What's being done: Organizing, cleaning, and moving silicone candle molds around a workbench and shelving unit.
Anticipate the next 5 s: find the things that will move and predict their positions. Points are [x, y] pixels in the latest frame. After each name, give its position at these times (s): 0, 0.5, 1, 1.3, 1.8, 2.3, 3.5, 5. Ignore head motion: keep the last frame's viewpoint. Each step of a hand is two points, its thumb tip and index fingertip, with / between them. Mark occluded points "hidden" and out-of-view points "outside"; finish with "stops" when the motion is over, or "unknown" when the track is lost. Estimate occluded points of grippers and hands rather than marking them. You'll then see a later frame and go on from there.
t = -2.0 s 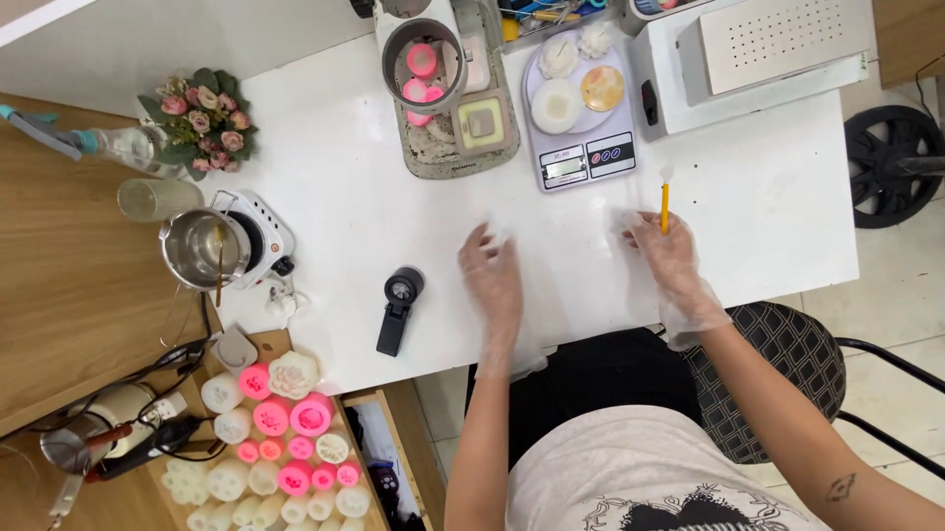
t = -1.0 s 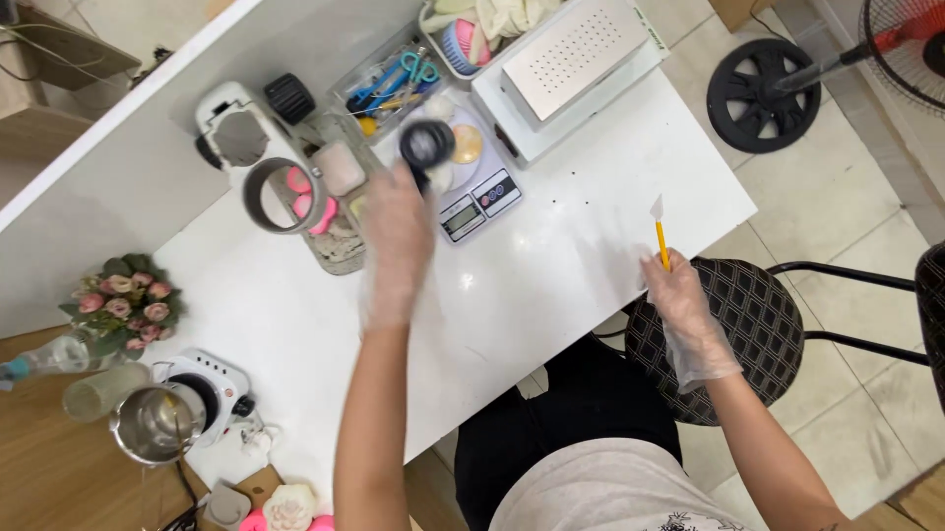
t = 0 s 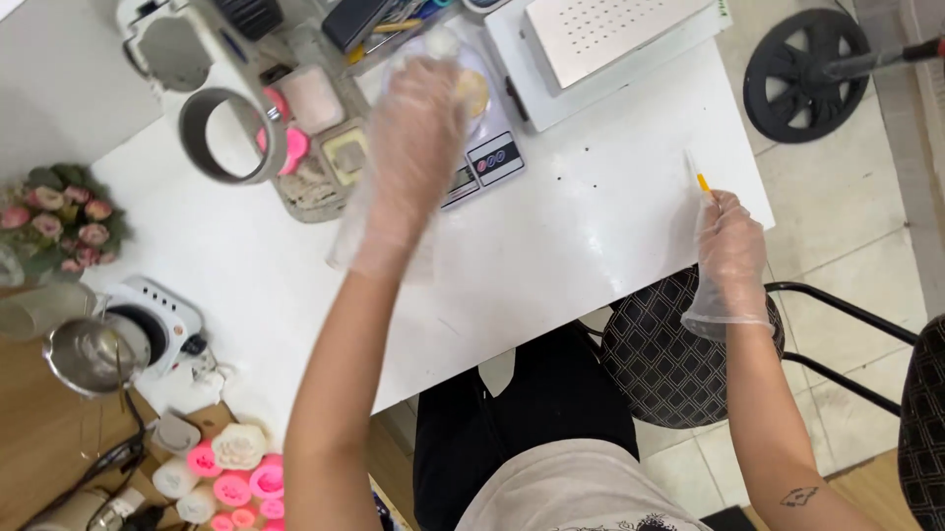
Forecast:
yellow craft knife: [703, 184] [512, 281] [431, 316] [445, 306] [410, 84] [389, 46] [453, 361] [386, 344]
wooden drawer: [387, 499] [387, 499] [387, 499] [387, 499] [387, 499] [387, 499] [340, 496] [357, 510]
left hand: [455, 103]/[445, 73] [419, 393]/[415, 390] [388, 453]/[390, 447] [382, 438]/[386, 431] [401, 389]/[399, 379] [396, 410]/[398, 406] [368, 480]/[381, 475] [367, 373]/[441, 366]
right hand: [714, 204]/[718, 194] [517, 297]/[527, 285] [423, 332]/[443, 324] [439, 326]/[454, 322] [418, 107]/[424, 92] [398, 54]/[403, 34] [456, 376]/[461, 354] [390, 348]/[391, 337]

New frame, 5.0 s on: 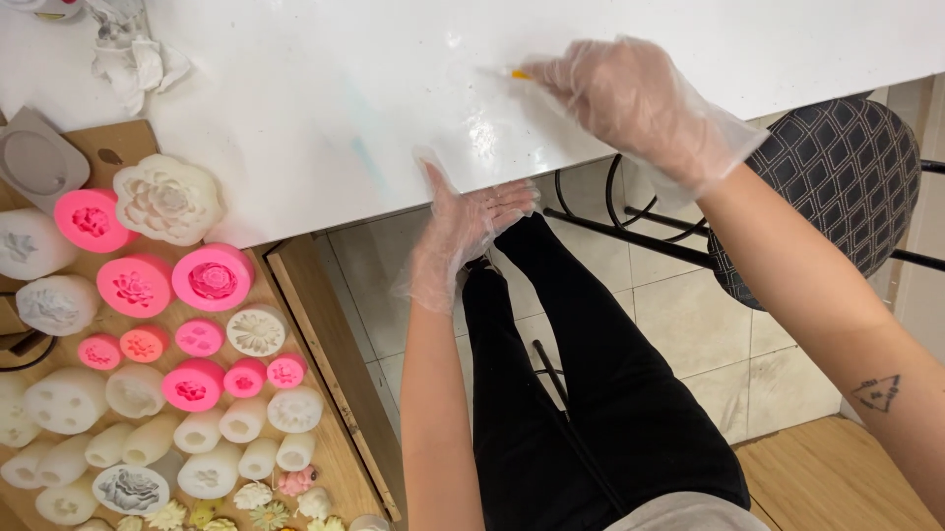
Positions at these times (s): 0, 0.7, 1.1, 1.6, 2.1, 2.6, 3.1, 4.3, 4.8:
yellow craft knife: [524, 75] [573, 116] [537, 175] [525, 200] [520, 196] [525, 212] [487, 269] outside outside
left hand: [419, 162]/[519, 180] [414, 158]/[515, 178] [420, 155]/[514, 176] [435, 161]/[501, 170] [439, 165]/[506, 180] [434, 181]/[516, 192] [359, 247]/[467, 223] outside outside
right hand: [537, 80]/[533, 67] [584, 135]/[579, 112] [554, 195]/[540, 166] [546, 215]/[526, 192] [544, 212]/[522, 193] [554, 225]/[528, 205] [531, 273]/[509, 262] outside outside

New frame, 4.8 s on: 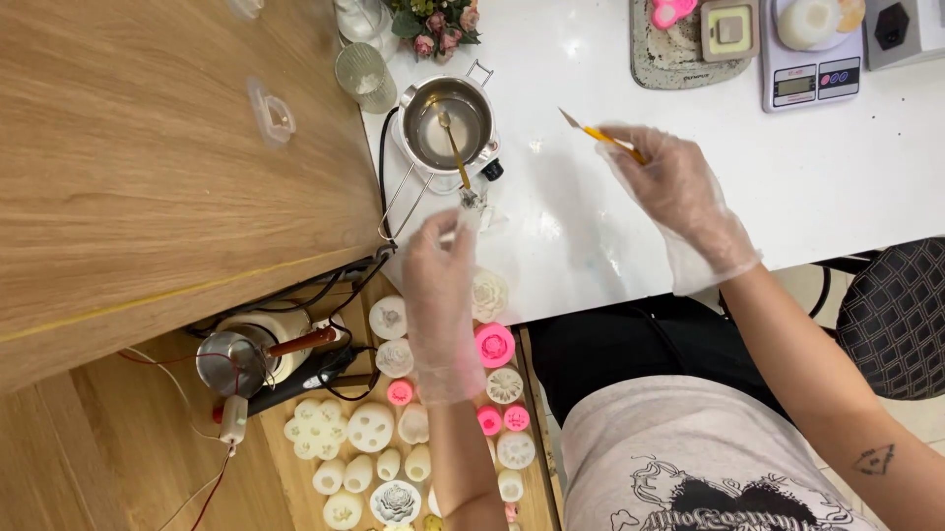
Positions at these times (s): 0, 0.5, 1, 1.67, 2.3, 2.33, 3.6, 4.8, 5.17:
yellow craft knife: [601, 137] [641, 216] [630, 209] outside [562, 184] [563, 193] [580, 263] [513, 211] [523, 234]
crumpled white tissue: [481, 215] [477, 184] [539, 244] [619, 321] [648, 333] [646, 334] [580, 309] [601, 315] [594, 311]
left hand: [466, 216]/[461, 213] [472, 202]/[466, 202] [545, 245]/[537, 235] [627, 326]/[630, 308] [662, 330]/[655, 327] [658, 333]/[652, 327] [579, 308]/[556, 303] [601, 313]/[590, 307] [567, 308]/[583, 304]
right hand: [607, 156]/[606, 138] [649, 228]/[647, 213] [645, 225]/[634, 207] outside [590, 180]/[562, 176] [592, 188]/[562, 185] [602, 265]/[578, 257] [531, 210]/[526, 205] [532, 225]/[521, 225]

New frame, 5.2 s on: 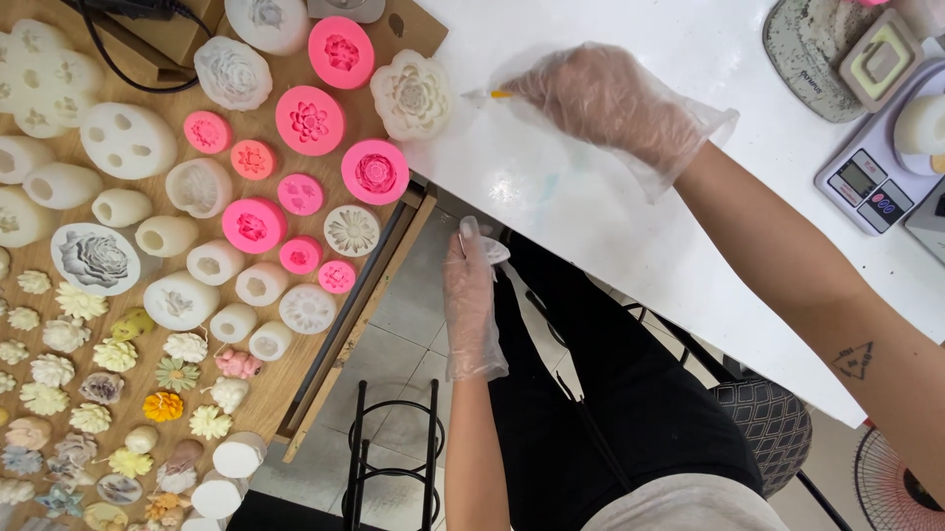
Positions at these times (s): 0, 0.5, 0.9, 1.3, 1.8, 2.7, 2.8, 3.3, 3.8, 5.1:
yellow craft knife: [502, 94] [500, 170] [514, 113] [493, 169] [484, 187] outside outside outside [944, 167] outside
crumpled white tissue: [493, 251] [484, 222] [488, 223] [495, 220] [530, 138] outside outside outside [774, 132] [632, 288]
left hand: [472, 223]/[488, 235] [488, 214]/[437, 185] [492, 217]/[436, 183] [502, 213]/[445, 178] [488, 206]/[447, 170] outside outside outside [806, 62]/[834, 37] [627, 270]/[637, 268]
right hand: [522, 92]/[508, 81] [526, 187]/[510, 168] [538, 125]/[527, 104] [523, 189]/[500, 167] [509, 204]/[491, 180] outside outside outside outside [865, 258]/[880, 249]

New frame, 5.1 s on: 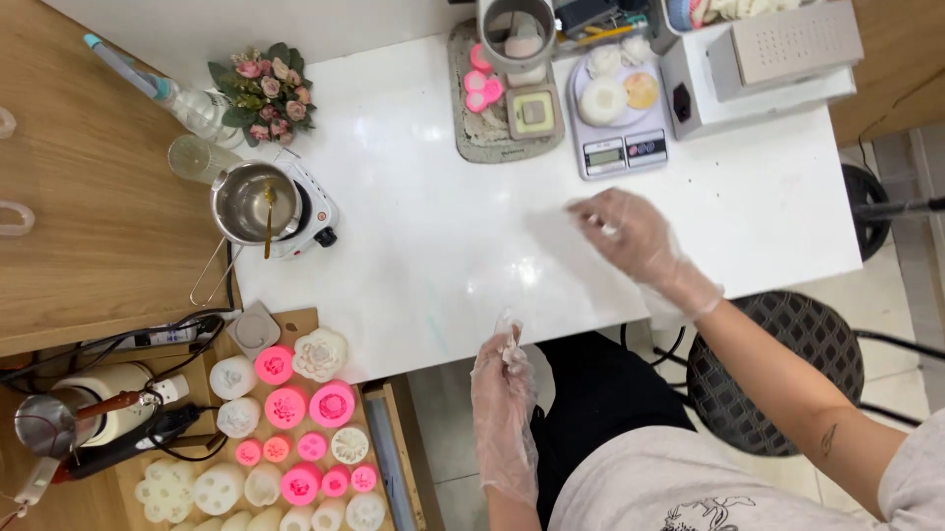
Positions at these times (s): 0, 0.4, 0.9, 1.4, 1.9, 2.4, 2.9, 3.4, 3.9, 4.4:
crumpled white tissue: [511, 348] [528, 439] [580, 479] [678, 400] hidden hidden hidden [727, 375] [712, 327] [660, 310]
black quilted chair: [774, 372] [774, 372] [774, 372] [774, 372] [772, 316] [781, 364] [859, 415] [758, 394] stops
plain brown cardboard box: hidden hidden hidden hidden [434, 351] [434, 351] [434, 351] [624, 326] [788, 303] [807, 299]
left hand: [494, 344]/[503, 334] [535, 454]/[529, 414] [581, 489]/[588, 465] [696, 401]/[680, 402] [736, 382]/[691, 372] [773, 399]/[731, 385] [850, 392]/[823, 377] [719, 370]/[722, 375] [669, 296]/[688, 292] [682, 260]/[667, 261]
right hand: [576, 217]/[570, 210] [555, 463]/[547, 421] [753, 435]/[736, 443] [926, 422]/[899, 415] [932, 379]/[935, 377] outside/[935, 488] unknown

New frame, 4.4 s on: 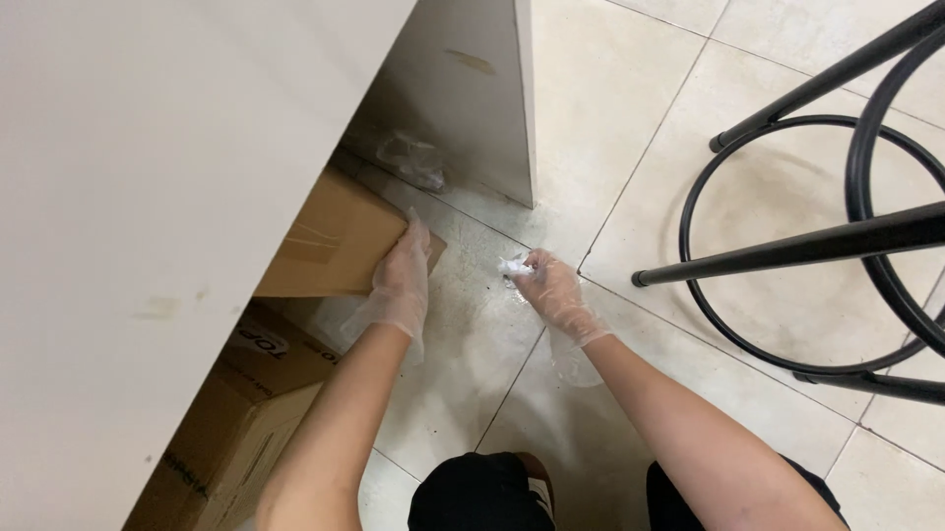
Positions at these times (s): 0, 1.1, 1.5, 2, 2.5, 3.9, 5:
crumpled white tissue: [517, 268] [515, 277] [508, 321] [504, 315] [472, 352] [548, 233] hidden
plain brown cardboard box: [343, 236] [400, 379] stops
clear plastic bag: [412, 159] [492, 302] [512, 335] [506, 330] [497, 335] [539, 221] [585, 235]
left hand: [396, 216]/[418, 215] [508, 346]/[509, 340] [471, 365]/[473, 360] [483, 368]/[473, 342] [471, 379]/[447, 326] [514, 178]/[509, 184] [584, 192]/[589, 208]
right hand: [516, 277]/[527, 267] [525, 273]/[523, 269] [502, 322]/[510, 297] [498, 324]/[502, 302] [484, 358]/[475, 333] [557, 267]/[575, 252] [557, 251]/[555, 242]

